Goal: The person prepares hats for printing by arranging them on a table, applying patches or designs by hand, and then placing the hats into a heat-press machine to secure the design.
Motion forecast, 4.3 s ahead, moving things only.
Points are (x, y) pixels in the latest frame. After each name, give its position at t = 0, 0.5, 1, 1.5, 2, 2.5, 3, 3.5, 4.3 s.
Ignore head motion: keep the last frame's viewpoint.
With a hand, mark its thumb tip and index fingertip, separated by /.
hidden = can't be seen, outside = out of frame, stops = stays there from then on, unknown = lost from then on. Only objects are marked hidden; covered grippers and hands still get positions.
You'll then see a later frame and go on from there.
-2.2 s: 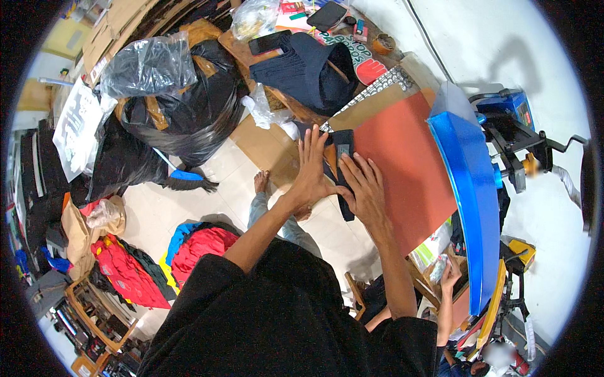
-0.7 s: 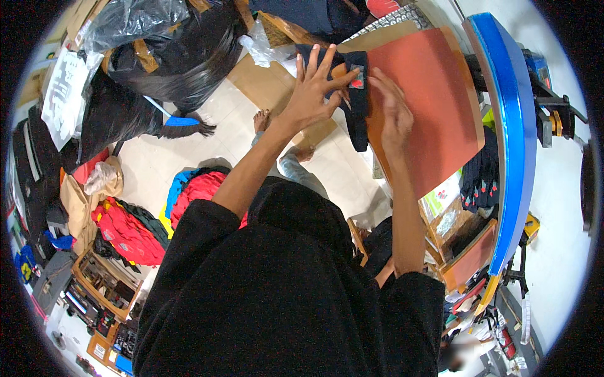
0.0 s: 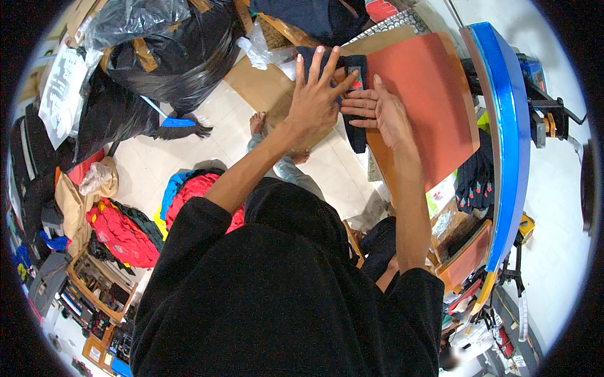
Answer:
left hand: (336, 101)/(359, 75) (336, 101)/(355, 76) (343, 80)/(349, 68) (348, 85)/(351, 70) (343, 78)/(351, 68) (343, 80)/(350, 68) (343, 80)/(349, 67) (351, 116)/(333, 53) unknown
right hand: (379, 76)/(350, 95) (360, 97)/(357, 87) (354, 100)/(352, 86) (350, 110)/(354, 89) (350, 109)/(353, 90) (350, 109)/(353, 90) (356, 86)/(355, 79) (357, 84)/(355, 78) (365, 112)/(364, 102)

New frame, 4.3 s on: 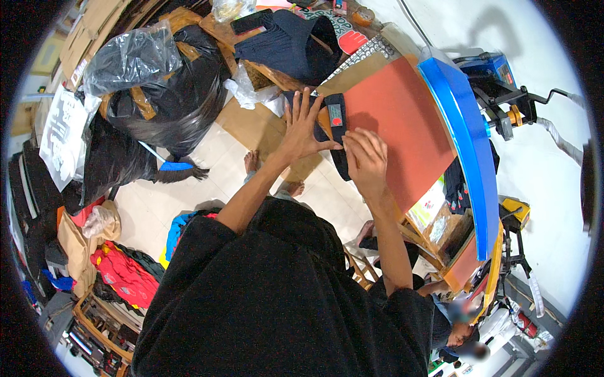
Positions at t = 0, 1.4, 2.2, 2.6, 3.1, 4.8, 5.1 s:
blue heat press lid with lever handle: (469, 151) (469, 151) (469, 151) (469, 151) (469, 151) (431, 144) (392, 130)
right hand: (348, 145)/(346, 137) (348, 130)/(341, 97) (344, 127)/(334, 97) stops

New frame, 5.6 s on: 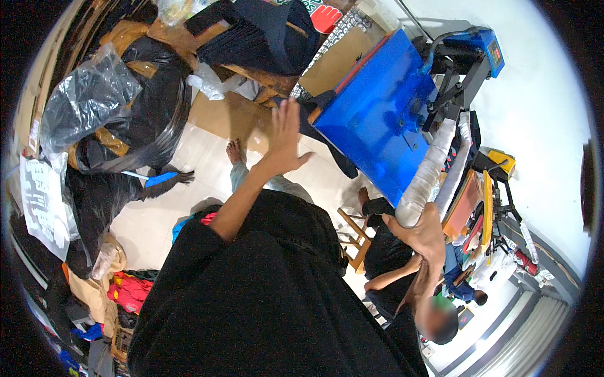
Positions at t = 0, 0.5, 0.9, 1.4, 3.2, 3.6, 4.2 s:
navy visor hat: (308, 115) (308, 115) (308, 115) hidden (323, 109) (322, 107) (298, 103)
blue heat press lid with lever handle: (382, 121) (370, 103) (374, 108) (400, 129) (420, 127) (455, 121) (452, 126)
left hand: (316, 149)/(294, 102) (451, 238)/(468, 204) (426, 219)/(440, 179) (450, 153)/(435, 130) (313, 95)/(322, 102) (311, 95)/(319, 101) (307, 100)/(319, 106)
right hand: (388, 216)/(398, 212) (379, 218)/(389, 212) (367, 209)/(377, 201) (352, 194)/(356, 186) (554, 225)/(566, 230) unknown

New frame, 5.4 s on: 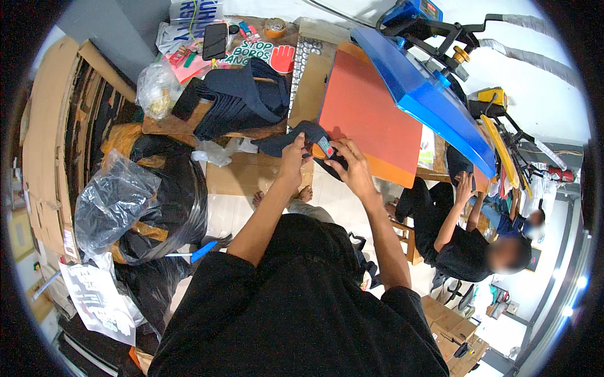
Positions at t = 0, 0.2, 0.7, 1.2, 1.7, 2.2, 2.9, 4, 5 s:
right hand: (330, 162)/(332, 147) (333, 154)/(333, 143) (328, 160)/(333, 144) (327, 148)/(328, 137) (329, 142)/(327, 136) (328, 143)/(328, 140) (334, 146)/(335, 142) (307, 177)/(316, 147) (329, 157)/(337, 132)

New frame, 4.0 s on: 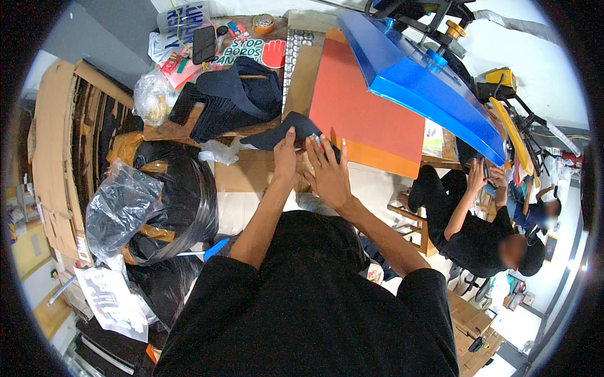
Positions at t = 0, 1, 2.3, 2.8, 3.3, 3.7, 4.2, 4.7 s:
navy visor hat: (298, 129) (296, 127) (295, 130) (296, 130) (293, 129) (283, 130) (289, 134) hidden
blue heat press lid with lever handle: (423, 83) (423, 83) (423, 83) (422, 82) (389, 95) (358, 103) (363, 105) (381, 110)
left hand: (292, 126)/(305, 135) (291, 128)/(305, 139) (294, 129)/(306, 142) (289, 129)/(300, 137) (291, 129)/(304, 136) (294, 127)/(308, 138) (293, 152)/(296, 151) (440, 111)/(418, 99)
right hand: (303, 172)/(310, 141) (322, 150)/(328, 124) (340, 161)/(329, 148) (543, 155)/(558, 142) (519, 88)/(538, 105) (394, 202)/(409, 190) (374, 194)/(382, 188) (355, 192)/(367, 182)

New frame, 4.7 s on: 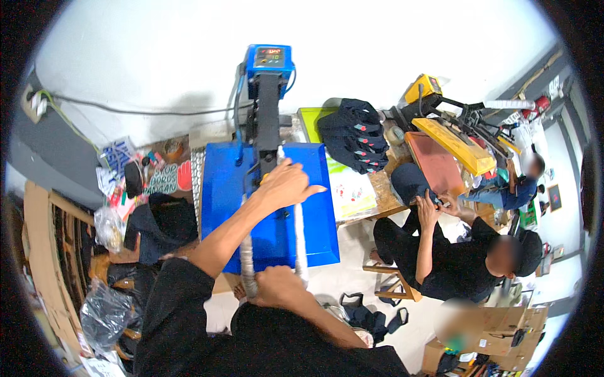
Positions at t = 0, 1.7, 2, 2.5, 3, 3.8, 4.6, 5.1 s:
navy visor hat: hidden (210, 305) (294, 337) (379, 346) hidden hidden hidden hidden
navy visor hat: (162, 219) (162, 219) (162, 219) (162, 219) (162, 219) (147, 220) (201, 241) (200, 239)
blue heat press lid with lever handle: (269, 207) (265, 181) (260, 180) stops
left hand: (310, 190)/(285, 188) (217, 319)/(216, 318) (274, 341)/(255, 333) (333, 331)/(338, 318) (207, 292)/(204, 282) (122, 238)/(143, 223) (199, 249)/(207, 249) (206, 245)/(213, 247)
right hand: (244, 300)/(261, 286) (200, 253)/(229, 205) (304, 328)/(312, 304) (366, 357)/(364, 352) (286, 317)/(287, 313) (127, 238)/(137, 239) (232, 275)/(238, 270) (212, 281)/(211, 255)

